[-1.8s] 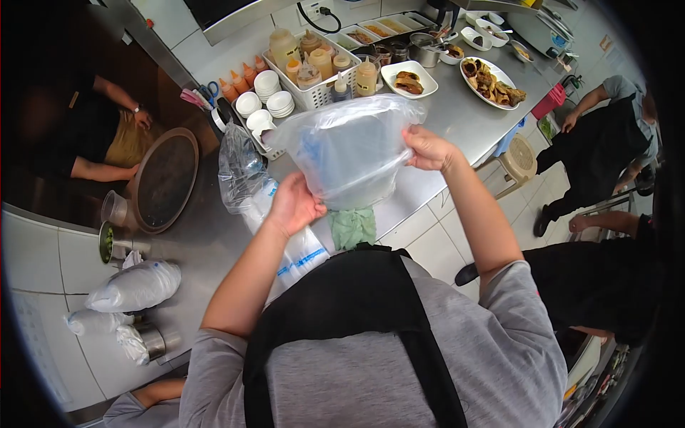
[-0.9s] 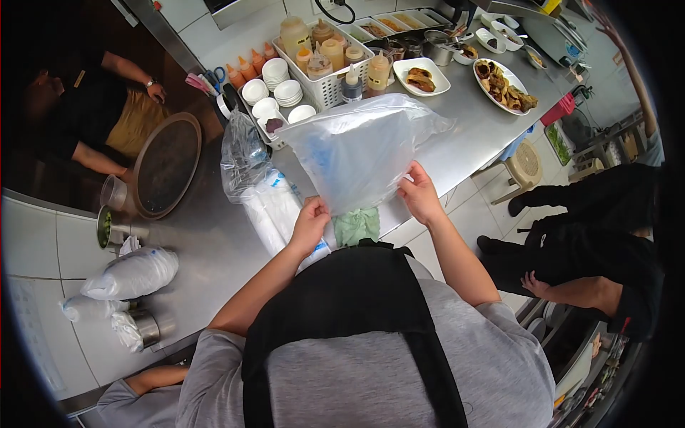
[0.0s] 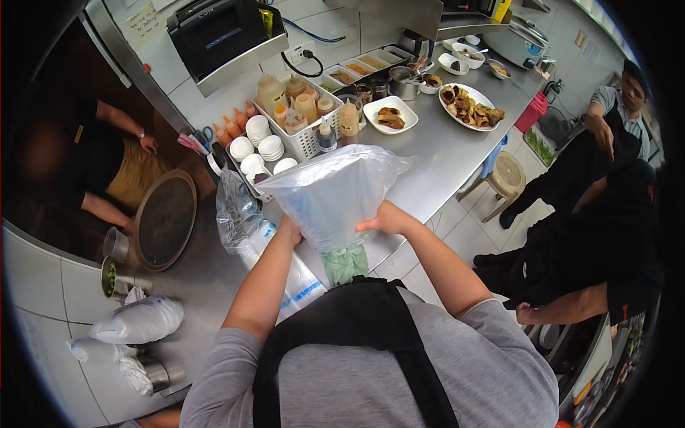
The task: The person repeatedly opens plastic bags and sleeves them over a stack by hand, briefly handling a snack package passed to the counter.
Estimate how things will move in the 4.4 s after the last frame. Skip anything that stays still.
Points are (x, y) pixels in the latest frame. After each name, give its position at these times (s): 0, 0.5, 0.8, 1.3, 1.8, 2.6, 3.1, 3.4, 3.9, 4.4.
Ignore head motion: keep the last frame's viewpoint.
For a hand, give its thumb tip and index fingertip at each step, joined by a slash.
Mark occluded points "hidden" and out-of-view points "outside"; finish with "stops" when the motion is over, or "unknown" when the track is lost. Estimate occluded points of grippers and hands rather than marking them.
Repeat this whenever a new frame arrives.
clear plastic bag with blue print: (337, 195) (330, 189) (331, 196) (326, 185) stops
clear plastic bag with blue print: hidden hidden hidden hidden (280, 286) (290, 283) (321, 283) (322, 282) (327, 278) (333, 280)
left hand: (305, 194)/(313, 193) (333, 210)/(294, 182) (339, 238)/(315, 216) (333, 272)/(320, 255) (269, 270)/(269, 267) (257, 265)/(256, 244) (274, 256)/(288, 253) (305, 248)/(303, 230) (272, 228)/(291, 248) (273, 230)/(285, 229)
right hand: (357, 227)/(351, 199) (357, 177)/(360, 145) (354, 221)/(358, 198) (361, 241)/(376, 217) (326, 274)/(314, 256) (311, 256)/(310, 246) (332, 234)/(332, 228) (324, 242)/(326, 241) (341, 294)/(328, 260) (346, 270)/(340, 262)

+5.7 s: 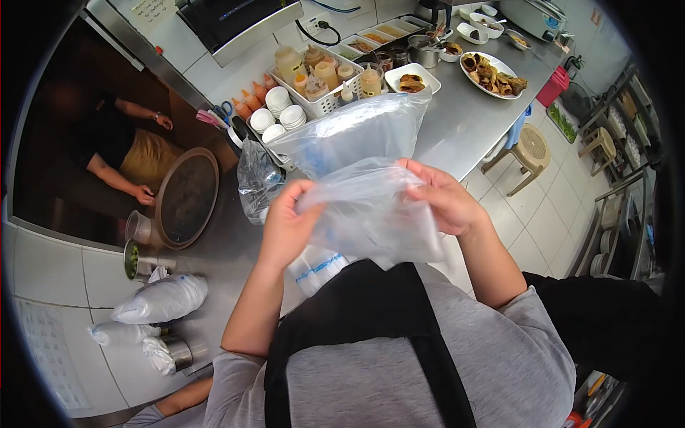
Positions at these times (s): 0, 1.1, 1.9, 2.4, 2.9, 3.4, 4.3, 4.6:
clear plastic bag with blue print: (369, 212) (349, 183) (355, 150) (356, 144) (358, 145) (366, 143) (380, 145) (396, 133)
left hand: (328, 204)/(325, 183) (300, 177)/(315, 132) (328, 198)/(332, 188) (345, 191)/(329, 177) (353, 195)/(326, 173) (351, 203)/(318, 173) (358, 199)/(343, 180) (348, 176)/(303, 132)
right hand: (405, 184)/(386, 168) (439, 141)/(409, 127) (398, 150)/(391, 144) (407, 143)/(396, 149) (415, 151)/(400, 151) (427, 143)/(426, 134) (384, 187)/(396, 151) (398, 151)/(408, 94)

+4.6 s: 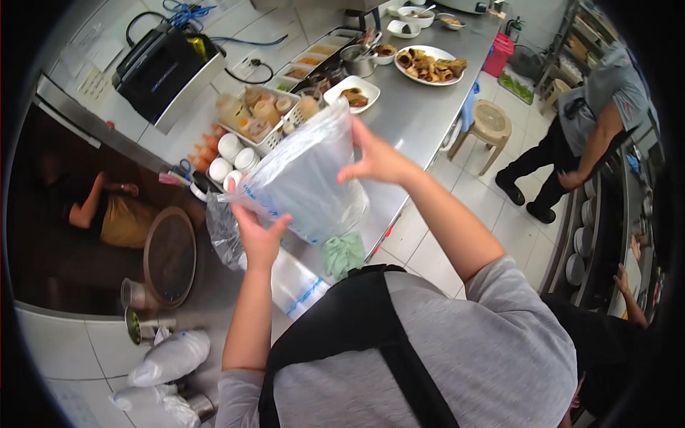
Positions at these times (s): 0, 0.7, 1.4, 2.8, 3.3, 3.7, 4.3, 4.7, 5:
clear plastic bag with blue print: (300, 177) (307, 179) (307, 179) (269, 185) stops
clear plastic bag with blue print: hidden hidden hidden (291, 285) (287, 288) (293, 271) (292, 266) (290, 285) (319, 276)
left hand: (297, 211)/(248, 180) (317, 232)/(299, 209) (305, 234)/(302, 233) (286, 283)/(280, 277) (251, 275)/(259, 263) (253, 250)/(257, 248) (254, 250)/(269, 257) (220, 262)/(241, 267) (263, 251)/(266, 244)
right hand: (336, 176)/(336, 115) (360, 200)/(364, 189) (354, 216)/(360, 216) (340, 253)/(345, 247) (276, 266)/(272, 250) (295, 240)/(299, 234) (288, 236)/(284, 230) (311, 271)/(292, 258) (310, 265)/(292, 251)

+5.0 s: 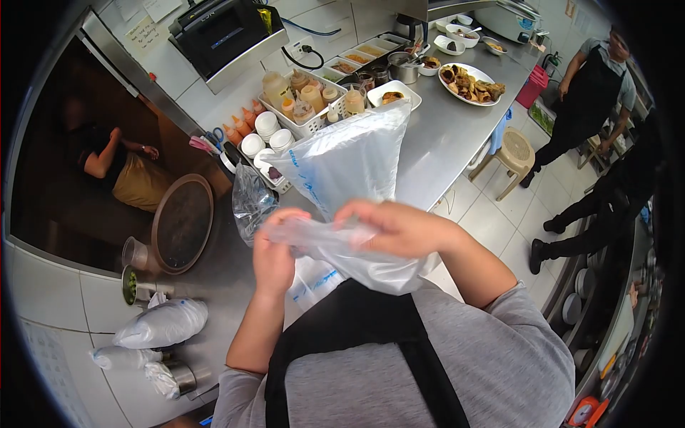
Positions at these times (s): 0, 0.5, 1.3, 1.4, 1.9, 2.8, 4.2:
clear plastic bag with blue print: (359, 255) (335, 257) (343, 247) (354, 249) (347, 216) (337, 159) (354, 176)
left hand: (304, 222)/(308, 216) (291, 225)/(300, 210) (301, 237)/(309, 229) (322, 258)/(333, 245) (311, 241)/(303, 209) (298, 163)/(313, 163) (312, 178)/(290, 169)
right hand: (354, 241)/(339, 225) (362, 238)/(349, 219) (373, 196)/(361, 188) (386, 177)/(374, 172) (403, 181)/(397, 154) (385, 140)/(371, 124) (389, 181)/(384, 174)

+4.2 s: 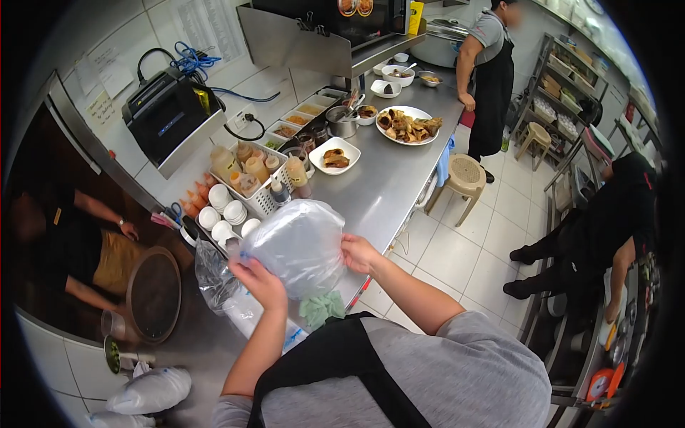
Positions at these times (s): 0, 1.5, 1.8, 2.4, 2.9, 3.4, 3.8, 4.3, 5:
clear plastic bag with blue print: (296, 246) (290, 233) stops
clear plastic bag with blue print: hidden hidden (273, 329) (261, 335) (269, 317) (285, 329) (295, 331) (301, 310) (315, 293)
left hand: (259, 253)/(240, 245) (300, 328)/(291, 319) (278, 327)/(275, 326) (220, 317)/(224, 310) (213, 297)/(216, 289) (276, 322)/(277, 315) (262, 314)/(256, 321) (220, 296)/(231, 299) (273, 288)/(263, 272)
right hand: (335, 240)/(329, 235) (347, 286)/(348, 271) (334, 307)/(335, 302) (259, 313)/(256, 312) (271, 283)/(280, 282) (270, 294)/(271, 285) (282, 307)/(284, 303) (297, 274)/(298, 285) (333, 231)/(325, 226)

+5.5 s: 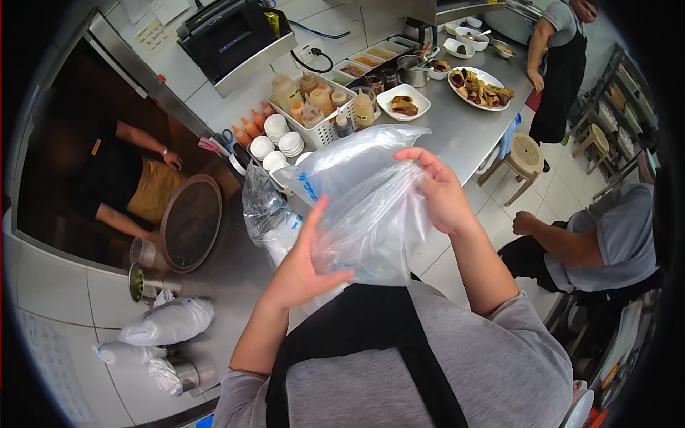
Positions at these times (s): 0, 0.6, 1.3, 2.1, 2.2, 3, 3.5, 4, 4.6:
clear plastic bag with blue print: (369, 225) (339, 171) (356, 184) (358, 183) (361, 187) (357, 189) (355, 188) (359, 185) (361, 176)
left hand: (338, 260)/(331, 201) (283, 190)/(295, 168) (327, 213)/(332, 203) (335, 237)/(334, 229) (335, 238)/(336, 232) (324, 197)/(337, 197) (324, 202)/(333, 196) (335, 220)/(334, 211) (321, 216)/(319, 206)
right hand: (407, 175)/(403, 151) (394, 156)/(370, 123) (385, 199)/(379, 177) (400, 183)/(390, 182) (396, 194)/(386, 194) (393, 159)/(377, 166) (386, 170)/(376, 172) (396, 189)/(386, 178) (380, 169)/(373, 165)

